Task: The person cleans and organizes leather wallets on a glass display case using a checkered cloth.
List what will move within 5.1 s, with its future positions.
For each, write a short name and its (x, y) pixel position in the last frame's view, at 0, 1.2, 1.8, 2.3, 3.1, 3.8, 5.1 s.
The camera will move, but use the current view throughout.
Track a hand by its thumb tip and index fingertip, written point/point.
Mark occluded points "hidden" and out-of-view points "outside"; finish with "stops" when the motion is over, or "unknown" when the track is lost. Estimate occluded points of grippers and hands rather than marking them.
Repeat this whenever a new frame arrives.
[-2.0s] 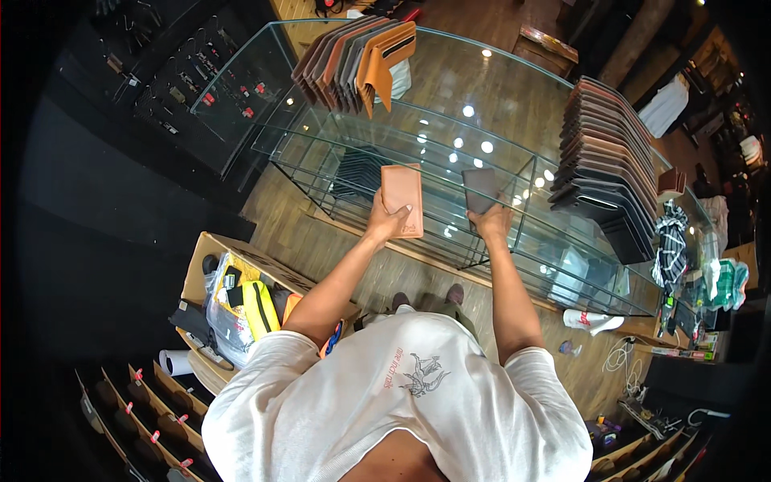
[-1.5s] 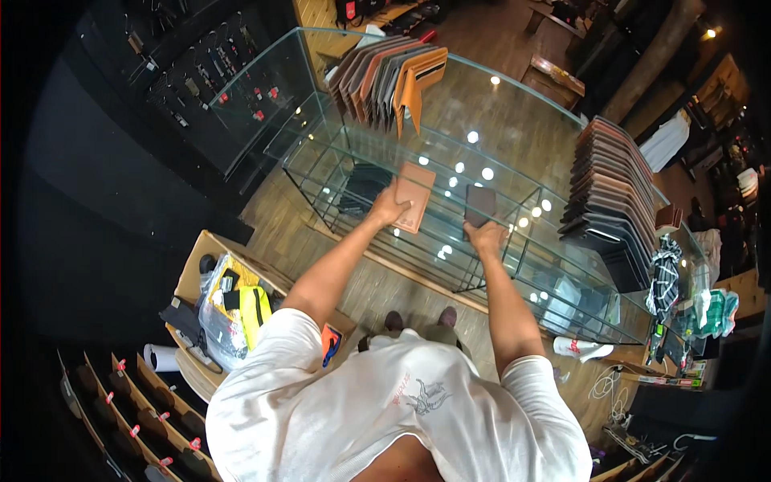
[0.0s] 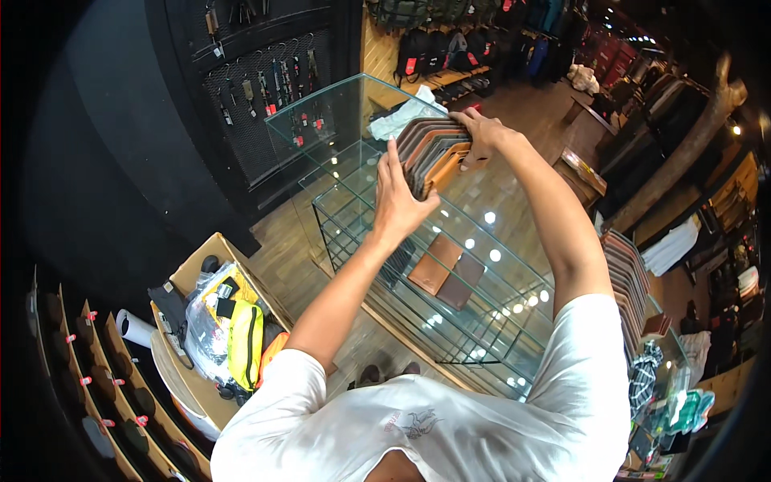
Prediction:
stack of tan, grey and brown wallets: (434, 154) (447, 181) (480, 331) (525, 417) (505, 411) (478, 385) (467, 375)
small cleaning brush: hidden hidden hidden hidden (607, 444) (531, 447) (528, 457)
left hand: (431, 193)/(385, 138) (439, 199)/(412, 166) (449, 317)/(490, 302) (516, 416)/(534, 397) (498, 404)/(510, 404) (478, 383)/(485, 373) (464, 371)/(474, 371)
right hand: (466, 172)/(452, 115) (462, 212)/(497, 189) (500, 387)/(512, 356) (659, 374)/(672, 378) (603, 432)/(616, 410) (512, 424)/(522, 409) (506, 437)/(516, 421)

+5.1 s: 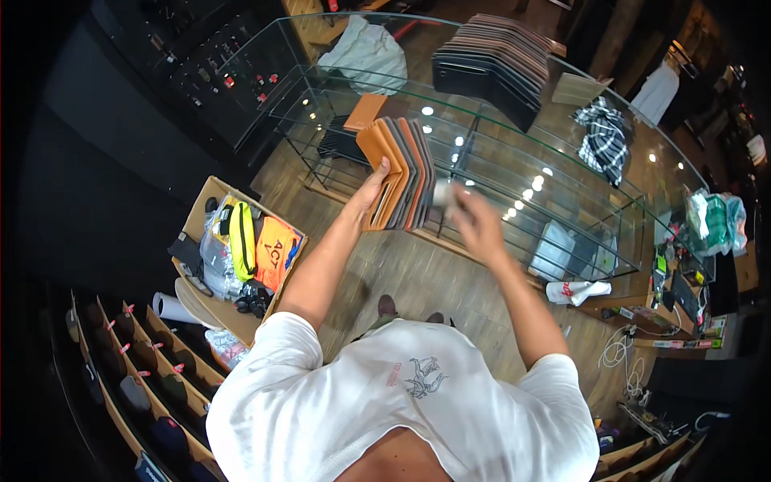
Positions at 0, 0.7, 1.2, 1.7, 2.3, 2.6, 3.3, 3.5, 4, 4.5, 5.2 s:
stack of tan, grey and brown wallets: (399, 172) (425, 189) (418, 196) (408, 202) (415, 210) (401, 205) (370, 199) (372, 199) (375, 206) (385, 192) (390, 162)
small cleaning brush: (445, 194) (451, 219) (452, 153) (550, 184) (657, 190) (653, 180) hidden hidden hidden hidden hidden
left hand: (386, 161)/(413, 175) (415, 173)/(435, 184) (407, 179)/(429, 193) (393, 188)/(407, 196) (401, 200)/(426, 208) (394, 199)/(412, 200) (357, 212)/(357, 202) (354, 214)/(348, 194) (367, 230)/(354, 198) (376, 207)/(366, 180) (378, 168)/(367, 143)
right hand: (450, 216)/(449, 190) (455, 231)/(459, 207) (455, 175)/(455, 147) (530, 204)/(545, 179) (656, 197)/(670, 205) (479, 233)/(499, 213) (399, 220)/(414, 207) (402, 224)/(421, 205) (400, 228)/(411, 202) (403, 211)/(418, 191) (403, 180)/(426, 157)

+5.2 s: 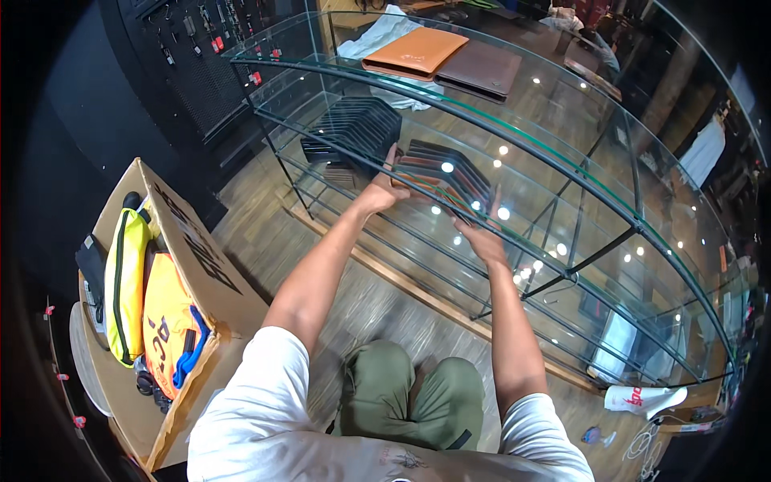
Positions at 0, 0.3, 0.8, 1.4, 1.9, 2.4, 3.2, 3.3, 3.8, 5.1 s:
tan leather long wallet: (416, 53) (416, 53) (416, 53) (416, 53) (416, 53) (433, 56) (439, 74) (429, 85) (448, 119) (331, 1)
dark brown leather long wallet: (479, 69) (479, 69) (479, 69) (479, 69) (479, 69) (478, 101) (480, 92) (477, 112) (523, 236) outside
stack of tan, grey and brown wallets: (443, 178) (446, 169) (443, 156) (440, 147) stops
left hand: (407, 191)/(395, 144) (415, 179)/(404, 141) (414, 159)/(408, 130) (397, 173)/(385, 143) (357, 216)/(361, 201) (435, 91)/(402, 56) (469, 88)/(413, 83) (463, 109)/(412, 91) (388, 182)/(414, 146) (317, 15)/(319, 8)
right hand: (453, 222)/(498, 186) (456, 206)/(495, 170) (455, 188)/(488, 160) (449, 204)/(494, 174) (437, 292)/(446, 276) (482, 107)/(506, 115) (470, 109)/(490, 105) (461, 134)/(480, 122) (521, 241)/(522, 202) (361, 10)/outside

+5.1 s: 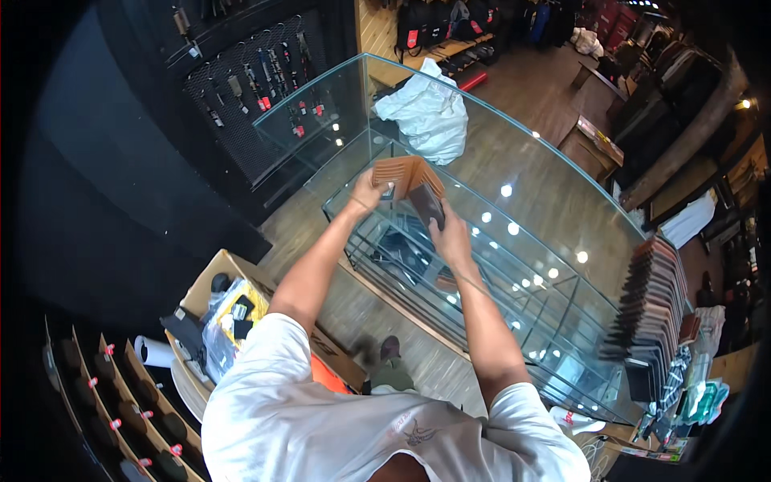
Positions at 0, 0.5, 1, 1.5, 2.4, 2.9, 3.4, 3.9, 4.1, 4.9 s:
tan leather long wallet: (406, 175) (404, 151) (406, 148) (399, 142) stops
dark brown leather long wallet: (426, 207) (419, 184) (418, 183) (419, 182) (413, 210) (432, 208) (425, 181) (390, 159) stops
left hand: (394, 185)/(393, 169) (392, 162)/(392, 148) (394, 156)/(395, 147) (388, 155)/(390, 140) (421, 198)/(425, 199) (425, 201)/(428, 191) (402, 183)/(398, 174) (369, 167)/(366, 161) (372, 169)/(367, 162) (373, 184)/(370, 180)
right hand: (435, 222)/(445, 199) (426, 201)/(433, 179) (426, 202)/(432, 181) (426, 200)/(432, 178) (415, 223)/(428, 194) (454, 222)/(455, 214) (441, 211)/(448, 212) (402, 187)/(409, 181) (398, 187)/(406, 180) (405, 194)/(417, 191)

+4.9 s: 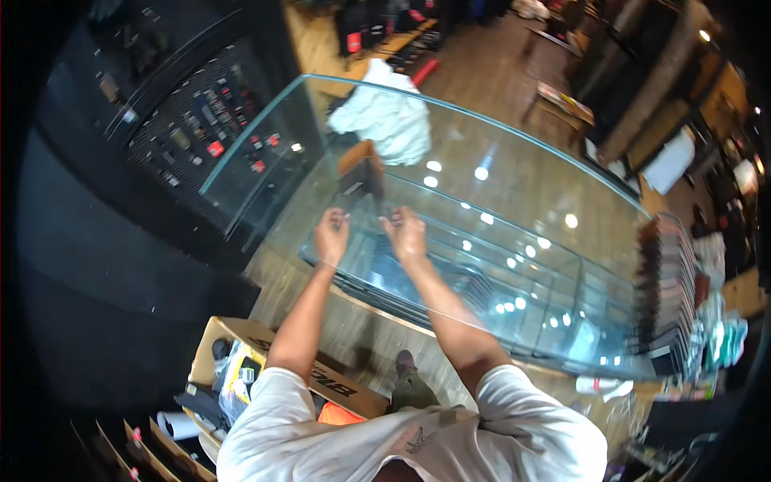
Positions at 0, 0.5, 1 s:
left hand: (348, 216)/(344, 213) (451, 303)/(451, 297) (610, 383)/(619, 371)
right hand: (384, 221)/(396, 214) (480, 324)/(488, 314) (644, 384)/(658, 377)

